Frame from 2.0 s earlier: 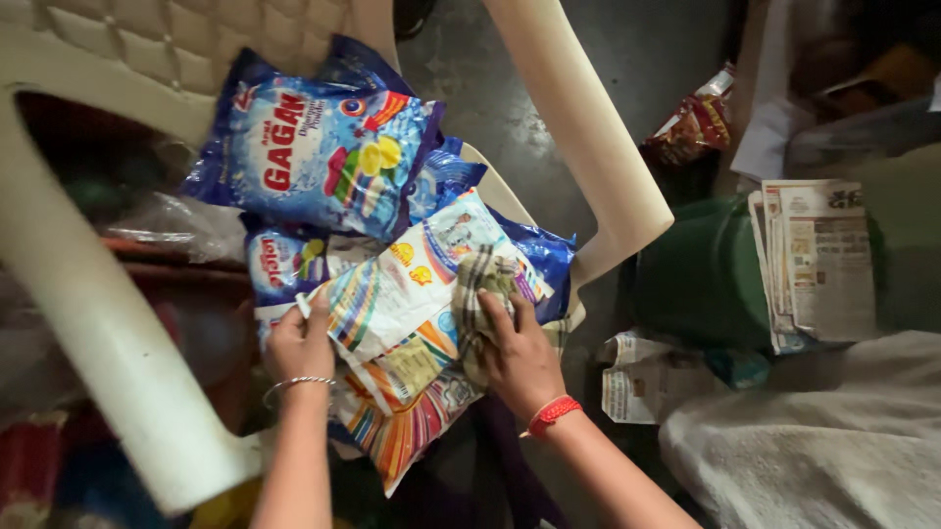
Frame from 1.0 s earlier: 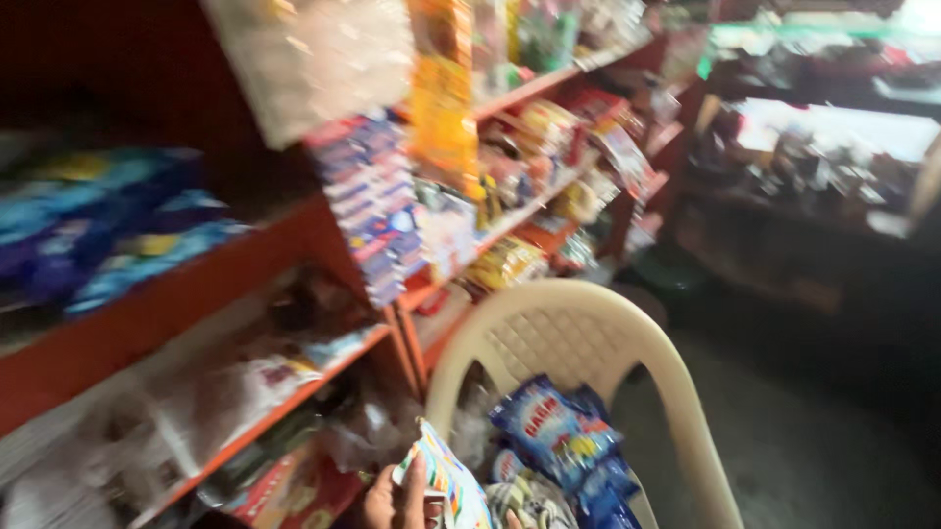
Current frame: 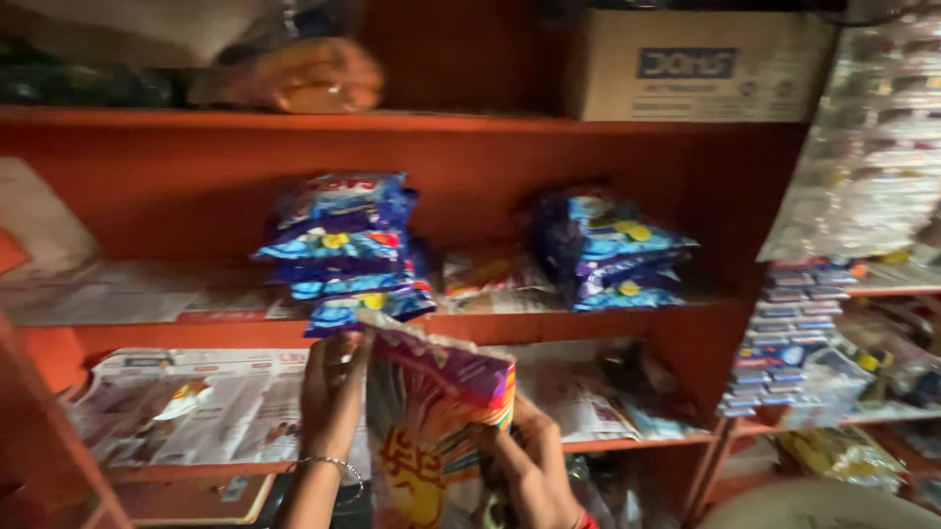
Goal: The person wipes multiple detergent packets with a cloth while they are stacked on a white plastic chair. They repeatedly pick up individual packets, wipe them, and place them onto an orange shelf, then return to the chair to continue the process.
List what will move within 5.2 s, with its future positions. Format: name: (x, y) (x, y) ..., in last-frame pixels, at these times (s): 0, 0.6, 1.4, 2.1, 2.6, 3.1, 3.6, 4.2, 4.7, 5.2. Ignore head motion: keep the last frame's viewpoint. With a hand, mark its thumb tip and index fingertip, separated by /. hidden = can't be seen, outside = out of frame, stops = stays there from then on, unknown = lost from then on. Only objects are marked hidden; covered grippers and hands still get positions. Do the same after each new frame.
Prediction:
checkered cloth: (497, 492) (404, 443) (257, 404) (184, 266) (193, 290) (283, 369) (286, 418) (481, 464) outside outside
multicolored Ghadi detergent packet: (434, 426) (339, 393) (147, 350) (245, 250) (273, 275) (246, 289) (234, 295) (234, 295) hidden hidden
left hand: (363, 342)/(357, 341) (270, 348)/(282, 345) (64, 315)/(79, 320) (228, 257)/(227, 262) (224, 263)/(222, 261) (189, 269)/(191, 272) (185, 316)/(156, 299) (432, 402)/(400, 365) outside outside
right hand: (479, 428)/(470, 401) (387, 356)/(376, 359) (230, 373)/(230, 360) (157, 293)/(172, 263) (201, 336)/(179, 308) (296, 415)/(273, 373) (295, 449)/(286, 434) (488, 524)/(469, 483) outside outside

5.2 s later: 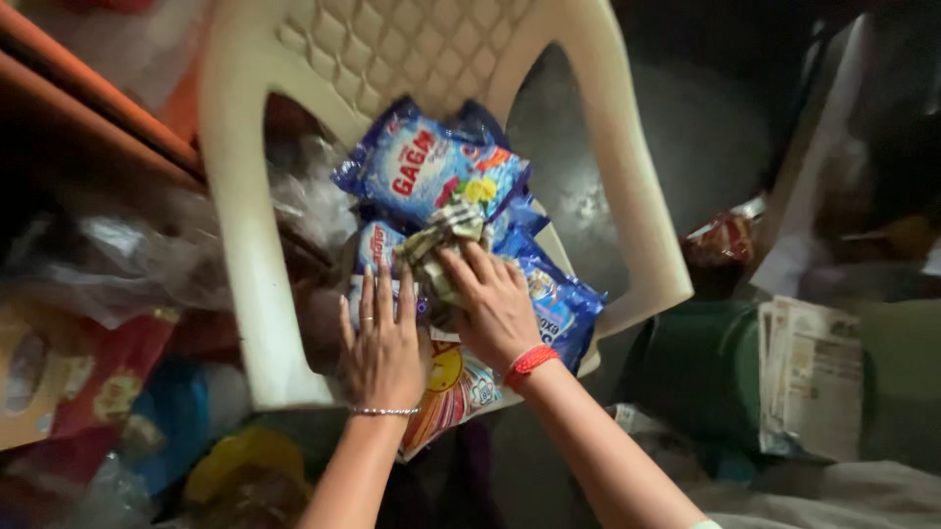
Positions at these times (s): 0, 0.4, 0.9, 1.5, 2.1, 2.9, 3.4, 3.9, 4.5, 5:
checkered cloth: (441, 247) (463, 281) (466, 279) (493, 305) (469, 299) (531, 299) (485, 291) (423, 333) (432, 375) (437, 319)
blue Gagan detergent packet: (390, 267) (390, 267) (399, 271) (417, 329) (405, 335) (380, 296) (415, 327) (442, 312) (439, 331) (450, 313)
left hand: (418, 324)/(403, 265) (432, 328)/(417, 284) (392, 266)/(350, 264) (382, 329)/(381, 345) (380, 336)/(386, 357) (414, 353)/(397, 336) (442, 416)/(436, 380) (415, 389)/(375, 327) (410, 409)/(377, 317) (419, 410)/(383, 324)
right hand: (455, 304)/(446, 248) (452, 319)/(457, 273) (468, 316)/(471, 273) (463, 318)/(480, 296) (430, 304)/(441, 279) (537, 305)/(543, 283) (489, 310)/(495, 279) (415, 377)/(413, 338) (410, 420)/(417, 373) (405, 345)/(412, 307)

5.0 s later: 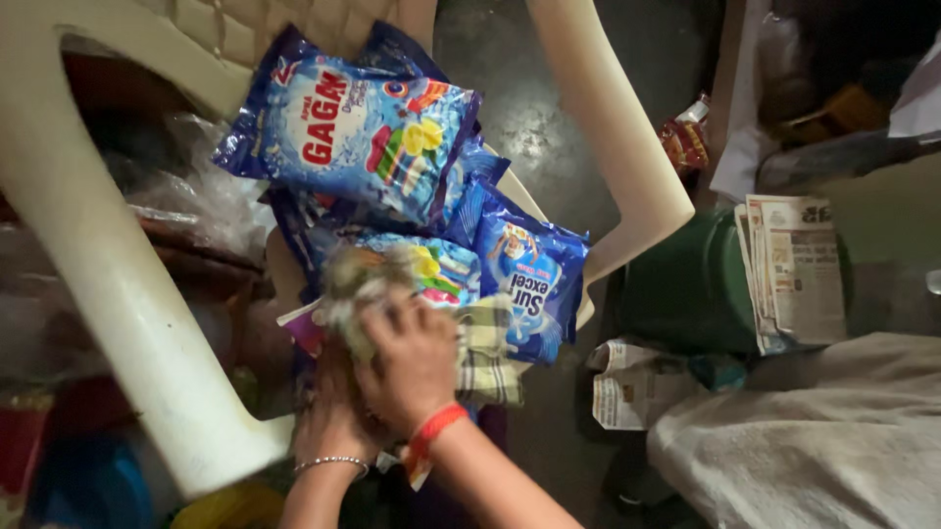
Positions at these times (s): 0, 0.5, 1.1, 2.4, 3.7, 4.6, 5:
checkered cloth: (404, 312) (490, 293) (432, 279) (488, 284) hidden hidden hidden
blue Gagan detergent packet: (419, 301) (410, 332) (406, 337) (355, 334) hidden hidden hidden
left hand: (408, 424)/(335, 333) (415, 431)/(328, 324) (402, 405)/(325, 335) (308, 367)/(302, 357) unknown
right hand: (370, 355)/(367, 304) (465, 332)/(475, 288) (417, 328)/(415, 275) (469, 356)/(477, 256) unknown

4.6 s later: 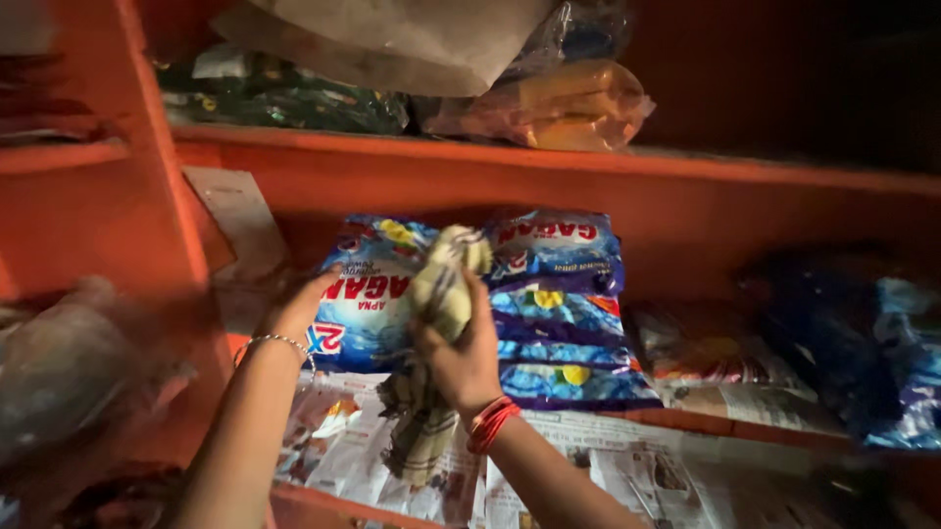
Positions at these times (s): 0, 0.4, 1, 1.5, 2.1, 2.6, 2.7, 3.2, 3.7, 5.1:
checkered cloth: (438, 323) (386, 305) (435, 374) (555, 477) outside outside outside outside outside outside
blue Gagan detergent packet: (375, 294) (364, 325) (373, 312) (369, 325) hidden hidden hidden hidden hidden hidden
left hand: (337, 268)/(331, 273) (330, 290)/(318, 301) (370, 318)/(358, 303) (517, 448)/(492, 403) outside outside outside outside outside outside
right hand: (418, 327)/(453, 270) (394, 351)/(383, 310) (448, 424)/(447, 385) outside/(562, 490) outside outside outside outside outside outside

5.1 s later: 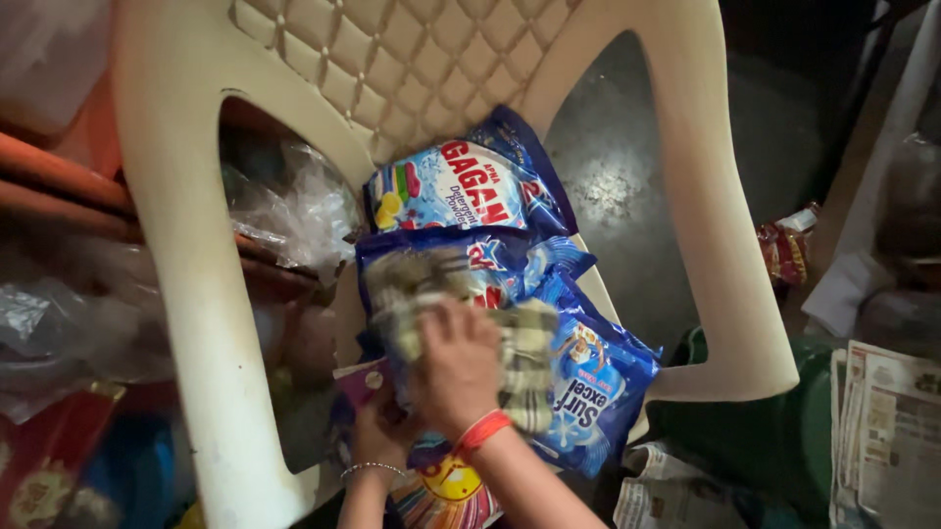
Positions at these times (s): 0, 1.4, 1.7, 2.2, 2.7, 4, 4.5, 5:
checkered cloth: (448, 316) (460, 259) (462, 247) (457, 272) (485, 277) (474, 440) (574, 408) (643, 339)
blue Gagan detergent packet: (448, 287) (430, 332) (435, 329) (428, 329) (445, 324) (452, 314) (466, 319) (498, 373)
left hand: (431, 405)/(420, 379) (438, 401)/(425, 382) (439, 399)/(425, 380) (437, 400)/(427, 376) (435, 401)/(424, 384) (398, 389)/(406, 380) (430, 370)/(411, 345) (470, 482)/(506, 442)
right hand: (415, 356)/(423, 309) (416, 287)/(419, 236) (413, 269)/(406, 227) (418, 307)/(408, 264) (472, 316)/(458, 272) (443, 485)/(434, 441) (574, 454)/(561, 411) (630, 365)/(648, 331)

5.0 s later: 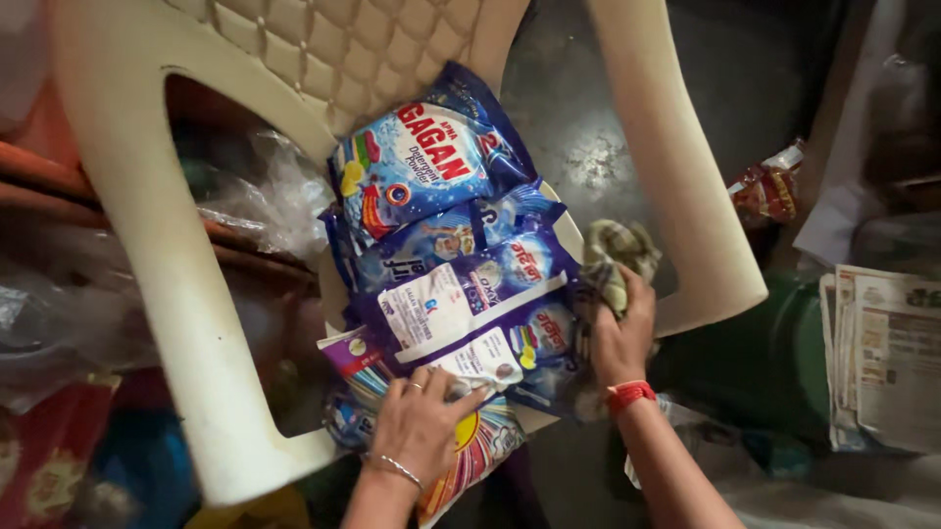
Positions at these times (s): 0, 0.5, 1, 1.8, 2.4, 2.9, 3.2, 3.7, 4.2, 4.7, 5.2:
checkered cloth: (615, 272) (522, 281) (588, 260) (358, 275) hidden hidden hidden hidden hidden hidden hidden
blue Gagan detergent packet: (470, 316) (464, 316) (463, 305) (260, 311) hidden hidden hidden hidden hidden hidden hidden
left hand: (455, 423)/(486, 382) (484, 409)/(409, 328) (492, 408)/(409, 316) (371, 302)/(263, 272) unknown
right hand: (604, 299)/(619, 264) (500, 301)/(480, 274) (541, 289)/(584, 250) (268, 397)/(281, 219) unknown

